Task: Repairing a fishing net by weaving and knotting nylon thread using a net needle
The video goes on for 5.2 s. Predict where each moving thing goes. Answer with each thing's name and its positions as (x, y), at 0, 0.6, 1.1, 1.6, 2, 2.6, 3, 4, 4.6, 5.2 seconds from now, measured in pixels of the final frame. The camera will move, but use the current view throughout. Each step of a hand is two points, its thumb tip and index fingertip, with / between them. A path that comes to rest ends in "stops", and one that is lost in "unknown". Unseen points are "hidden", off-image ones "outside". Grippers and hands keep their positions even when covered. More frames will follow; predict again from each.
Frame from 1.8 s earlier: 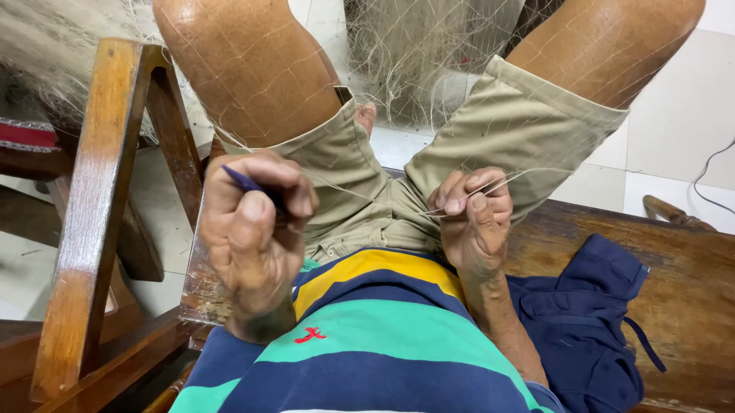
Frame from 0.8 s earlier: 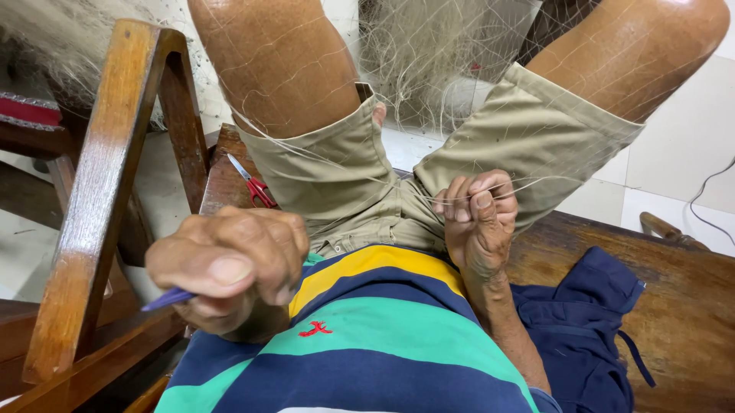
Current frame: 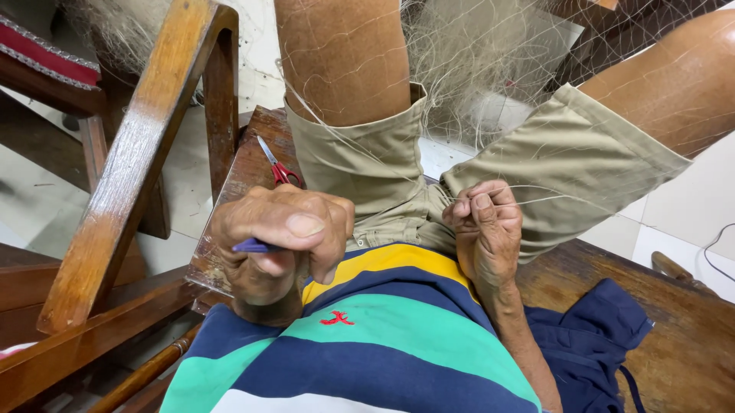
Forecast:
purple net needle: (255, 245) (403, 210) (442, 222) (447, 212) (459, 210) (474, 193) (477, 193) (450, 206) (403, 259) (494, 334)
nylon fishing net: (482, 80) (483, 74) (481, 79) (478, 78) (479, 78) (482, 75) (480, 73) (477, 70) stops
white nylon cord: (457, 201) (460, 200) (469, 207) (470, 205) (477, 204) (487, 206) (488, 206) (480, 212) (467, 201) (464, 198)
left hand: (278, 264)/(314, 229) (391, 223)/(407, 208) (430, 229)/(440, 219) (437, 221)/(435, 218) (454, 217)/(451, 217) (468, 201)/(471, 182) (472, 194)/(487, 181) (452, 210)/(458, 194) (405, 264)/(415, 252) (487, 342)/(505, 337)
right hand: (480, 197)/(475, 196) (488, 207)/(485, 202) (487, 199)/(482, 201) (481, 200)/(476, 202) (489, 199)/(494, 202) (481, 197)/(487, 200) (478, 201)/(486, 203) (458, 204)/(469, 205) (484, 196)/(489, 195) (496, 192)/(497, 187)

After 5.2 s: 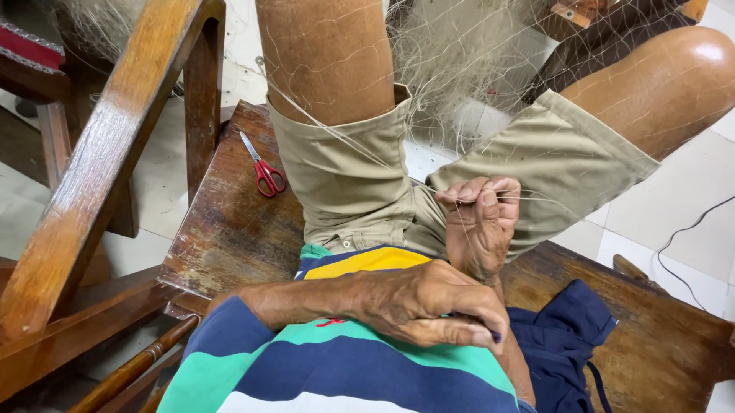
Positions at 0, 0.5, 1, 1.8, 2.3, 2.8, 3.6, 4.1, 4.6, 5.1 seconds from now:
purple net needle: (491, 334) (515, 331) (525, 364) (512, 369) (508, 370) (506, 369) hidden hidden hidden hidden
nylon fishing net: (469, 75) (456, 77) (455, 77) (456, 71) (458, 70) (458, 66) (462, 67) (464, 67) (463, 58) (467, 55)
white nylon cord: (457, 201) (451, 211) (446, 213) (454, 195) (440, 193) (435, 191) (437, 190) (437, 183) (437, 174) (436, 182)
left hand: (485, 341)/(501, 337) (518, 349)/(540, 340) (535, 366)/(553, 364) (537, 370)/(549, 368) (539, 370)/(548, 367) (539, 370)/(554, 369) (336, 395)/(349, 381) (397, 408)/(429, 402) (479, 408)/outside (479, 397)/(519, 405)
right hand: (488, 196)/(489, 190) (478, 210)/(482, 205) (469, 213)/(473, 208) (490, 192)/(492, 184) (474, 194)/(463, 183) (461, 191)/(455, 191) (460, 188)/(456, 189) (464, 180)/(443, 177) (461, 173)/(440, 167) (451, 186)/(439, 178)

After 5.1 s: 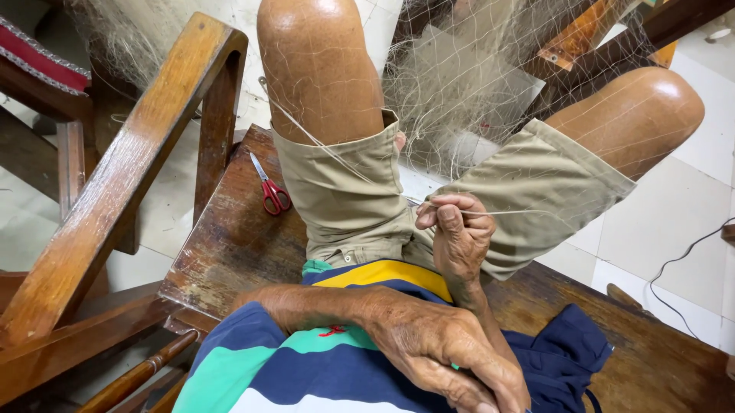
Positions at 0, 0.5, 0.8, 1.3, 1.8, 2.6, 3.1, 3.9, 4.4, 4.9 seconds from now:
purple net needle: hidden (440, 232) (409, 147) (359, 208) (382, 226) (446, 178) (372, 100) (438, 209) (374, 136) (444, 241)
nylon fishing net: (462, 94) (464, 99) (462, 102) (461, 101) (456, 98) (457, 97) (457, 88) (457, 94) (458, 94) (452, 107)
white nylon cord: (434, 205) (458, 210) (444, 212) (450, 206) (446, 197) (440, 212) (443, 214) (454, 209) (457, 211) (431, 219)
left hand: (477, 406)/outside (436, 247)/(460, 228) (398, 159)/(415, 135) (348, 220)/(379, 205) (380, 232)/(379, 234) (426, 175)/(438, 166) (440, 146)/(433, 160) (448, 193)/(441, 190) (449, 196)/(442, 196) (467, 318)/(480, 321)
right hand: (448, 209)/(437, 202) (465, 205)/(460, 206) (464, 213)/(462, 211) (473, 208)/(469, 205) (485, 197)/(479, 199) (466, 213)/(463, 215) (470, 214)/(465, 216) (475, 209)/(472, 212) (465, 206)/(461, 208) (453, 213)/(449, 220)

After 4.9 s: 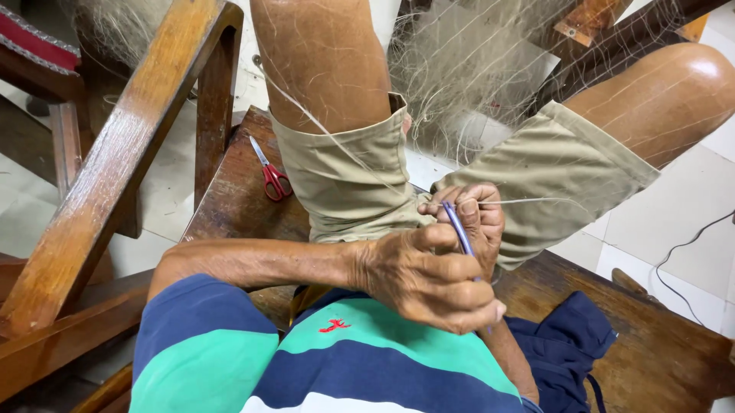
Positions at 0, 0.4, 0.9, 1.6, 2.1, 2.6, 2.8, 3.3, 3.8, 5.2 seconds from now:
purple net needle: (458, 229) (465, 261) (473, 326) (436, 281) (414, 218) (359, 192) (360, 225) (364, 206) hidden (421, 206)
left hand: (482, 312)/(494, 314) (491, 344)/(505, 347) (473, 321)/(492, 317) (446, 284)/(459, 278) (426, 223)/(430, 213) (321, 198)/(342, 182) (377, 227)/(381, 209) (372, 216)/(386, 201) (361, 212)/(371, 214) (403, 206)/(413, 199)

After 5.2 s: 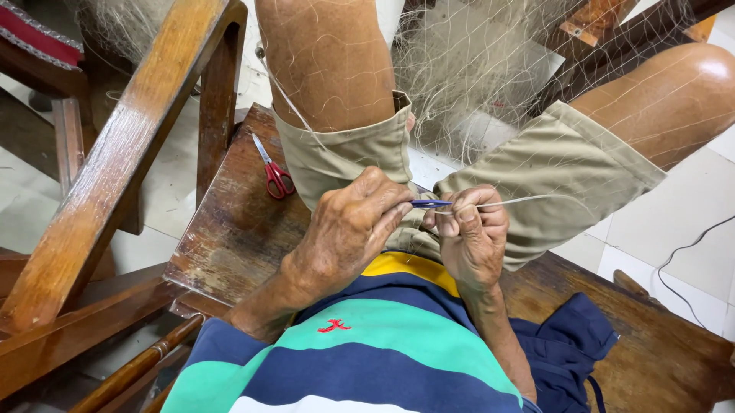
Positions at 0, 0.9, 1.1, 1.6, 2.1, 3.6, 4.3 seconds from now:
purple net needle: (425, 204) (443, 210) (451, 207) (488, 229) (387, 245) (448, 338) (436, 348)
white nylon cord: (446, 212) (465, 208) (473, 209) (476, 207) (444, 210) (433, 217) (437, 219)
left hand: (407, 204)/(417, 197) (424, 206)/(430, 200) (431, 208)/(441, 189) (475, 229)/(491, 210) (379, 246)/(411, 227) (431, 331)/(449, 335) (419, 341)/(436, 344)
right hand: (465, 208)/(461, 213) (461, 208)/(458, 214) (461, 206)/(460, 212) (461, 203)/(460, 202) (461, 205)/(458, 210) (447, 216)/(442, 217) (452, 217)/(448, 218)

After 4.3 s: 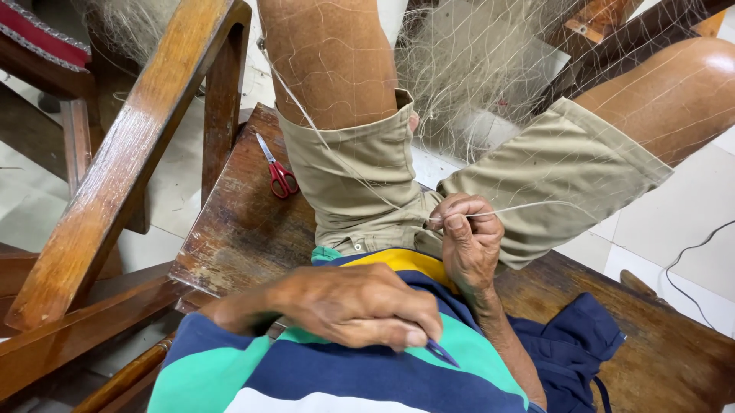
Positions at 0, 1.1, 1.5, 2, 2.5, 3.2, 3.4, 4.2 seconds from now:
purple net needle: (436, 349) (423, 213) (430, 200) (441, 220) (355, 231) (392, 185) stops
white nylon cord: (439, 219) (438, 227) (437, 231) (450, 226) (470, 208) (459, 204) (459, 199) (454, 201)
left hand: (420, 341)/(437, 345) (393, 184)/(393, 200) (405, 180)/(403, 189) (426, 191)/(413, 204) (387, 235)/(406, 217) (439, 195)/(438, 186) (438, 189)/(435, 184) (437, 188)/(434, 188)
right hand: (454, 217)/(450, 218) (460, 224)/(455, 226) (455, 229)/(452, 230) (469, 219)/(466, 221) (498, 209)/(493, 210) (498, 204)/(491, 207) (498, 199)/(493, 202) (477, 204)/(467, 200)

